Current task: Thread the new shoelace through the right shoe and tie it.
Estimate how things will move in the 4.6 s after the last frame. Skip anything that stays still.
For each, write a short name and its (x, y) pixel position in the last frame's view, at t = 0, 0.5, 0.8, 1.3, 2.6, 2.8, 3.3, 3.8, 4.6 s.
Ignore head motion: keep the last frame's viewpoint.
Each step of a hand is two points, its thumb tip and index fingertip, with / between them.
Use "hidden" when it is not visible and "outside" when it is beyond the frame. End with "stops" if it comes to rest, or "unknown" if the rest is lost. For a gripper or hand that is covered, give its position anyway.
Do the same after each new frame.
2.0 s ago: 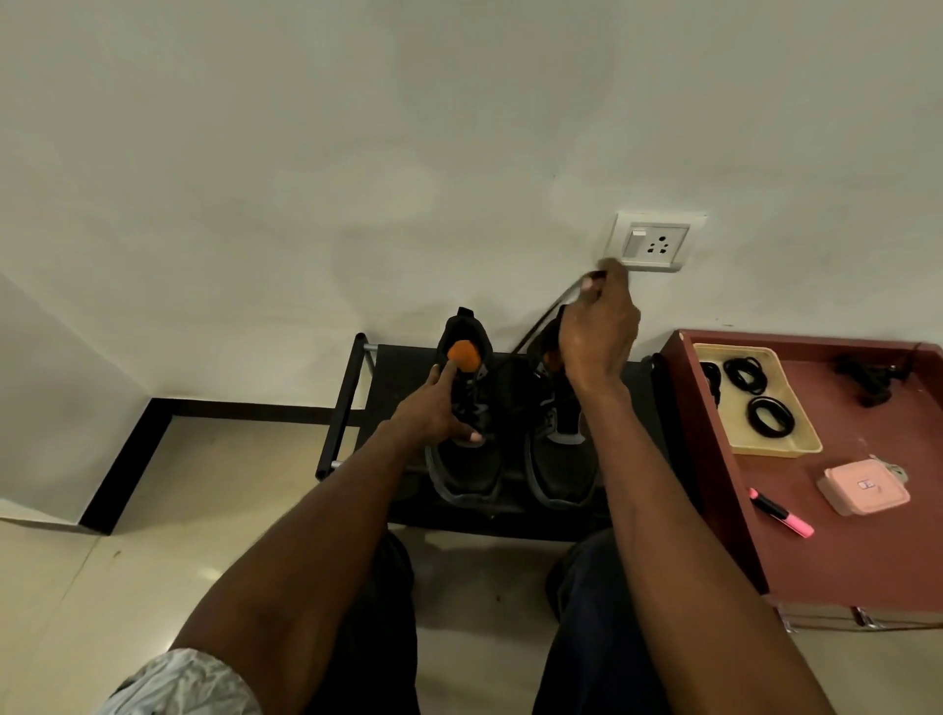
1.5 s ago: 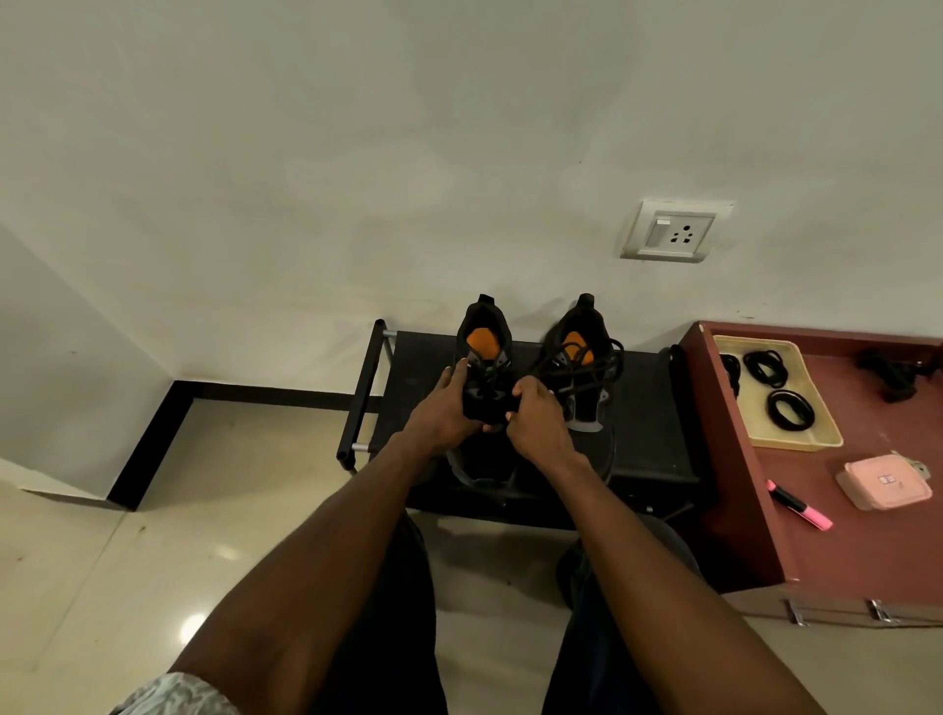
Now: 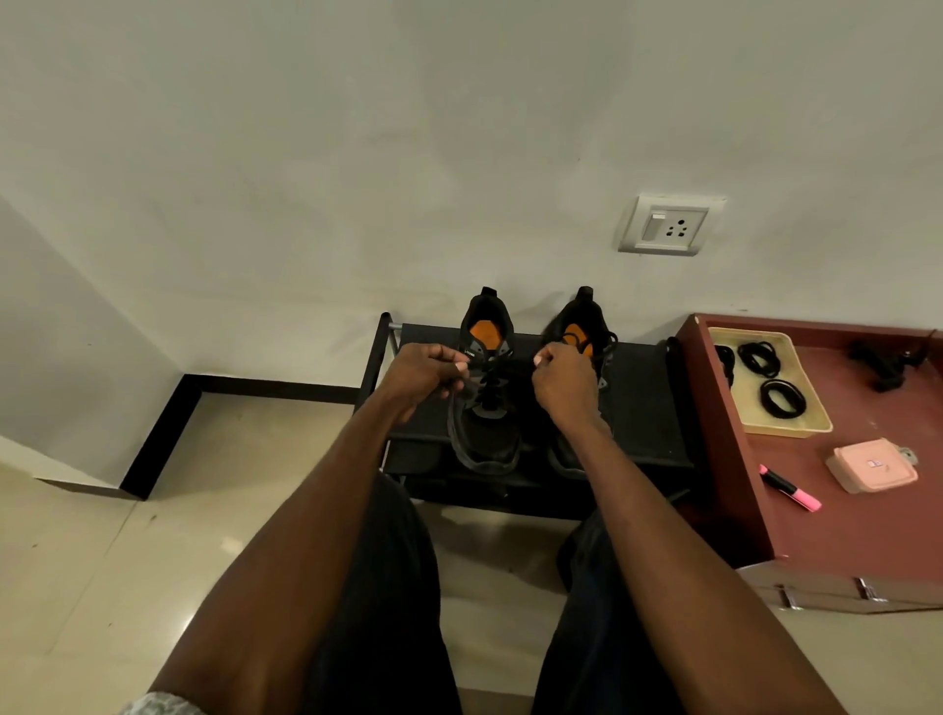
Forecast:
black shoelace: (504, 363) (483, 373) (481, 369) (484, 365) (481, 366) (483, 366) (482, 366) (483, 369) (486, 372)
left hand: (460, 369)/(464, 367) (475, 361)/(481, 367) (479, 360)/(471, 353) (468, 362)/(470, 354) (467, 371)/(466, 351) (467, 372)/(470, 352) (471, 372)/(469, 353) (473, 360)/(476, 366) (468, 361)/(468, 365)
right hand: (549, 368)/(539, 367) (486, 372)/(484, 363) (482, 368)/(477, 362) (501, 359)/(502, 370) (493, 361)/(488, 369) (495, 363)/(489, 372) (484, 364)/(485, 361) (498, 388)/(500, 366) (479, 416)/(506, 427)

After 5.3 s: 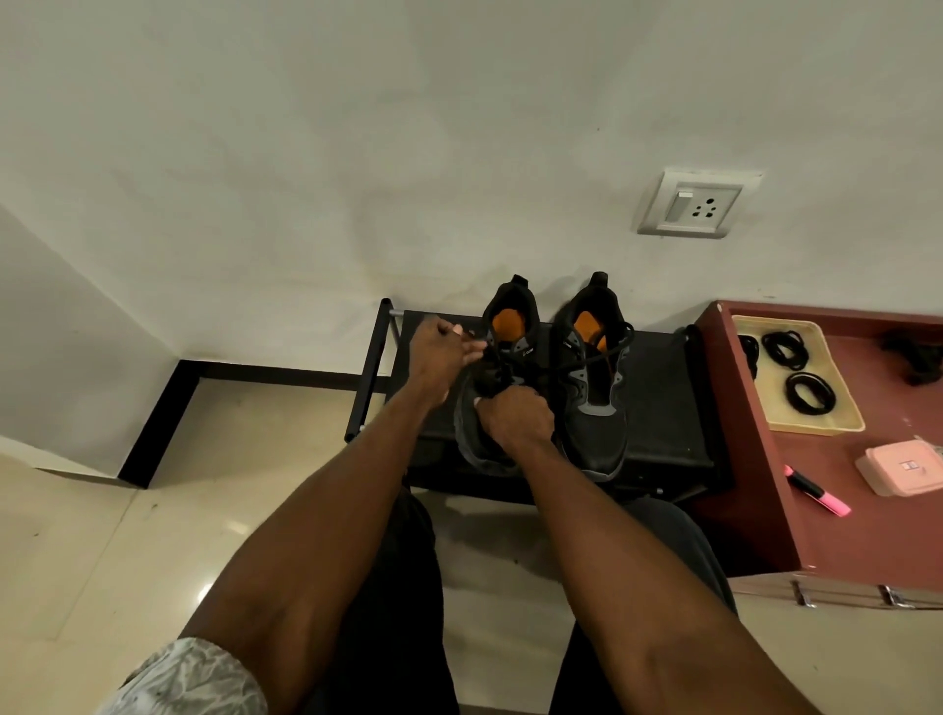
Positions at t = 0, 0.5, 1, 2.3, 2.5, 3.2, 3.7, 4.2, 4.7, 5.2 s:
black shoelace: (495, 358) (443, 255) (494, 363) (499, 357) (503, 362) (506, 330) (508, 337) (508, 350) (501, 343) (495, 349)
left hand: (451, 334)/(455, 331) (328, 99)/(328, 104) (474, 363)/(477, 345) (460, 346)/(464, 347) (485, 383)/(483, 372) (487, 294)/(516, 310) (447, 324)/(462, 322) (485, 344)/(492, 343) (492, 324)/(495, 333) (475, 342)/(484, 333)
right hand: (477, 398)/(515, 403) (476, 397)/(510, 404) (474, 396)/(517, 402) (531, 371)/(540, 351) (523, 377)/(527, 357) (519, 271)/(495, 269) (629, 350)/(640, 351) (529, 355)/(530, 368) (514, 336)/(508, 337) (510, 340)/(499, 344)

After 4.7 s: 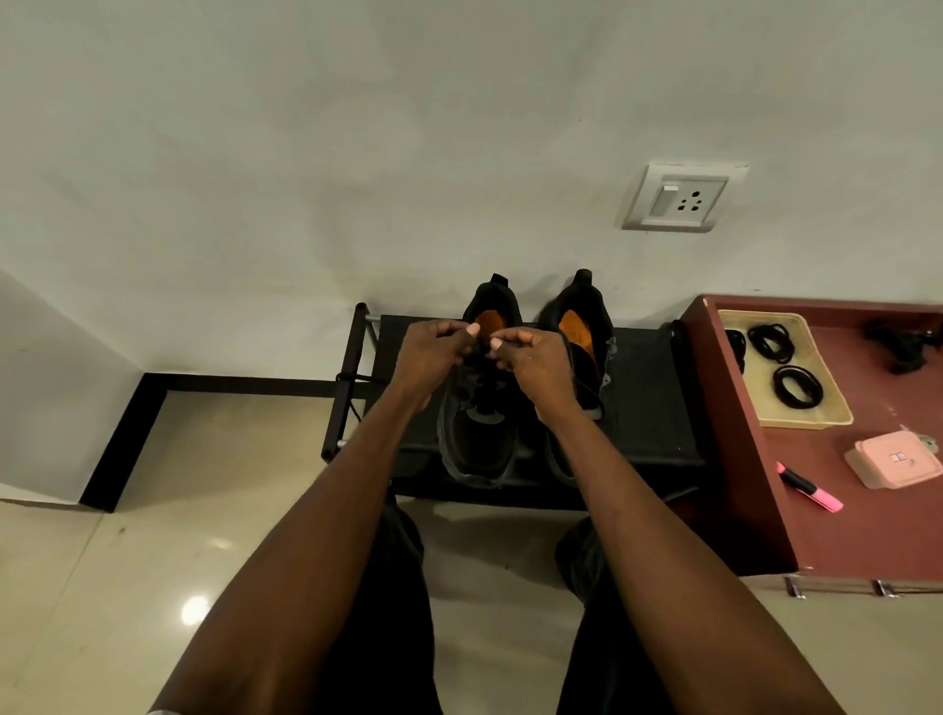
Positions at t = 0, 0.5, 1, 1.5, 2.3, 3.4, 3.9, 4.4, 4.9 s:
black shoelace: (483, 348) (478, 353) (476, 352) (474, 351) (483, 363) (477, 356) (464, 331) (469, 275) (426, 329)
left hand: (473, 328)/(477, 338) (457, 347)/(465, 337) (459, 353)/(463, 341) (463, 354)/(466, 340) (461, 343)/(464, 354) (455, 367)/(463, 333) (432, 300)/(444, 302) (444, 158)/(449, 138) (373, 245)/(359, 206)
right hand: (497, 341)/(491, 341) (493, 343)/(482, 348) (484, 343)/(477, 342) (480, 346)/(478, 344) (455, 412)/(512, 403) (460, 410)/(519, 404) stops

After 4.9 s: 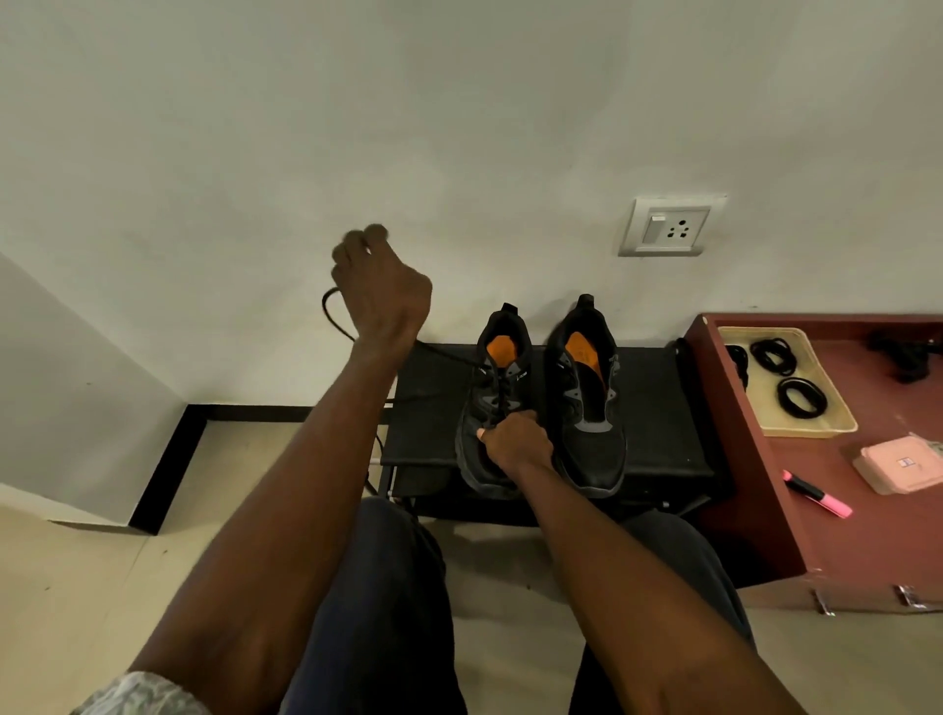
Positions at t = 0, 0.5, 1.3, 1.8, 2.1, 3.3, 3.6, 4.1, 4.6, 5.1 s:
black shoelace: (442, 352) (479, 393) (495, 419) (523, 373) (525, 379) (508, 368) (497, 371) (504, 378) stops
left hand: (395, 281)/(383, 248) (456, 409)/(448, 386) (503, 501)/(496, 504) (507, 378)/(516, 347) (521, 393)/(529, 361) (511, 356)/(511, 353) (490, 352)/(494, 352) (495, 366)/(502, 369) (501, 384)/(492, 354) (497, 401)/(494, 354)
right hand: (479, 425)/(532, 419) (481, 430)/(530, 422) (496, 396)/(492, 412) (548, 355)/(549, 354) (532, 366)/(540, 370) (514, 353)/(517, 362) (526, 355)/(525, 365) (503, 391)/(512, 383) (504, 395)/(510, 398) (512, 369)/(517, 383)

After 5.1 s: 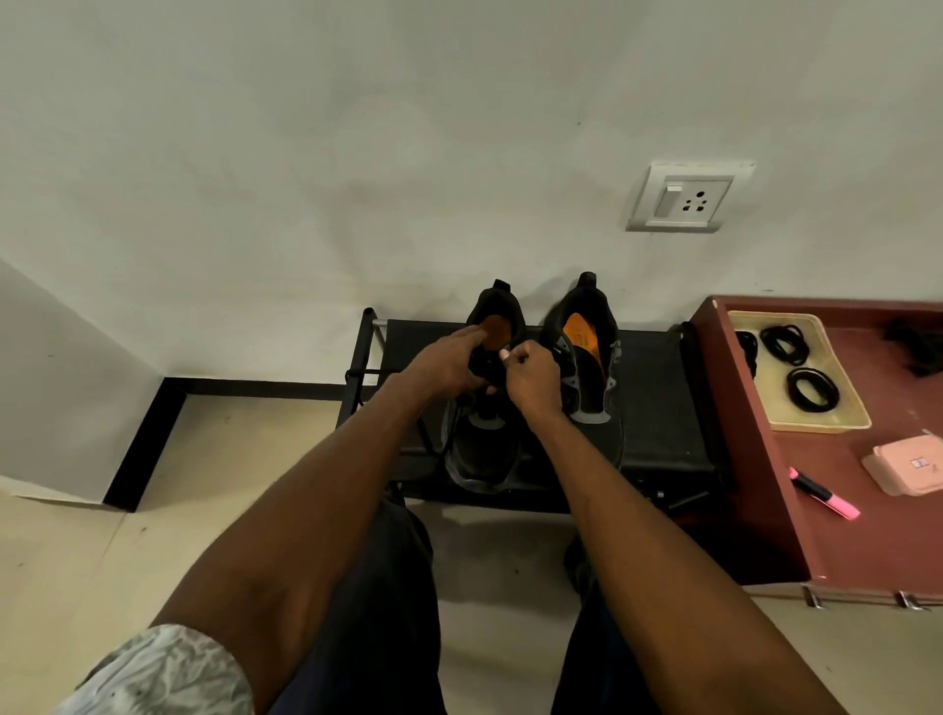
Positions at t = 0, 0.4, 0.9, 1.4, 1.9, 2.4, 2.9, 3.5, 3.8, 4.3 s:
black shoelace: (498, 363) (528, 306) (539, 334) (529, 316) (527, 298) (513, 353) (492, 360) (492, 360) (485, 367) (559, 218)
left hand: (488, 386)/(486, 335) (499, 391)/(485, 328) (497, 392)/(485, 334) (498, 395)/(483, 331) (495, 394)/(483, 336) (474, 364)/(460, 334) (466, 347)/(464, 354) (427, 352)/(419, 361) (433, 270)/(439, 275) outside
right hand: (505, 352)/(510, 367) (573, 262)/(567, 258) (580, 298)/(588, 276) (554, 297)/(546, 316) (548, 217)/(548, 252) (583, 315)/(578, 301) (528, 359)/(522, 361) (541, 355)/(561, 367) (570, 271)/(563, 277) (629, 17)/outside

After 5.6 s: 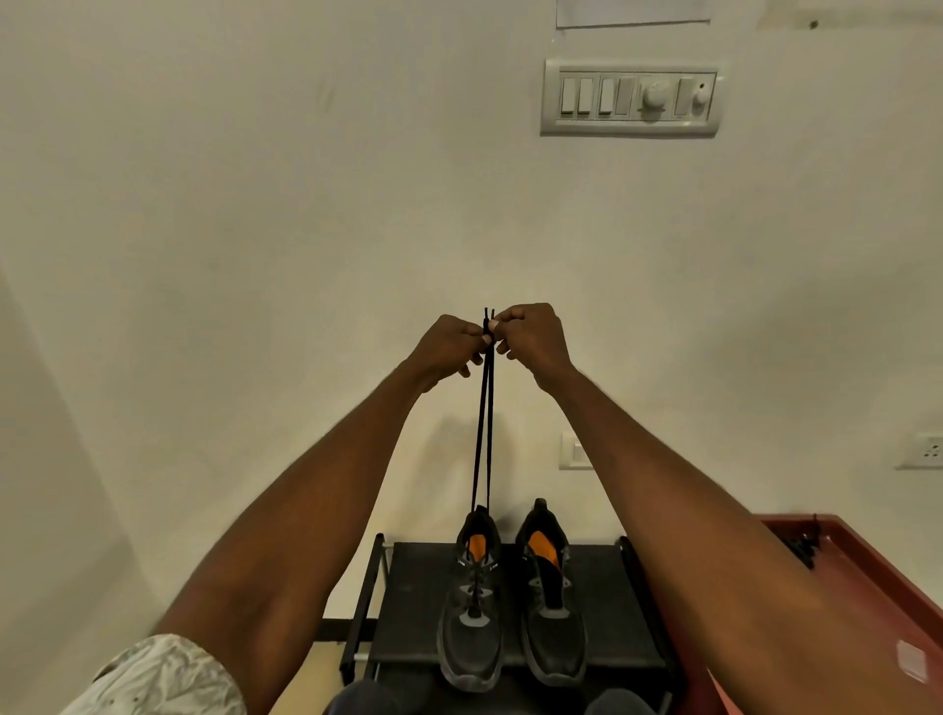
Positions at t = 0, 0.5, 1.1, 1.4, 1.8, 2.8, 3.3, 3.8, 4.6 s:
black shoelace: (485, 420) (483, 424) (485, 431) (483, 447) (477, 522) (474, 576) stops
left hand: (482, 342)/(487, 352) (483, 341)/(486, 347) (488, 349)/(489, 359) (433, 387)/(437, 393) (472, 542)/(481, 537) (419, 607)/(419, 602) (452, 562)/(456, 571) (433, 533)/(438, 541) (433, 531)/(432, 541)
right hand: (496, 327)/(492, 334) (494, 325)/(490, 331) (470, 434)/(471, 423) (480, 457)/(475, 473) (475, 486)/(474, 495) (502, 569)/(516, 581) (502, 559)/(505, 570) (511, 533)/(510, 541) (517, 542)/(516, 539)

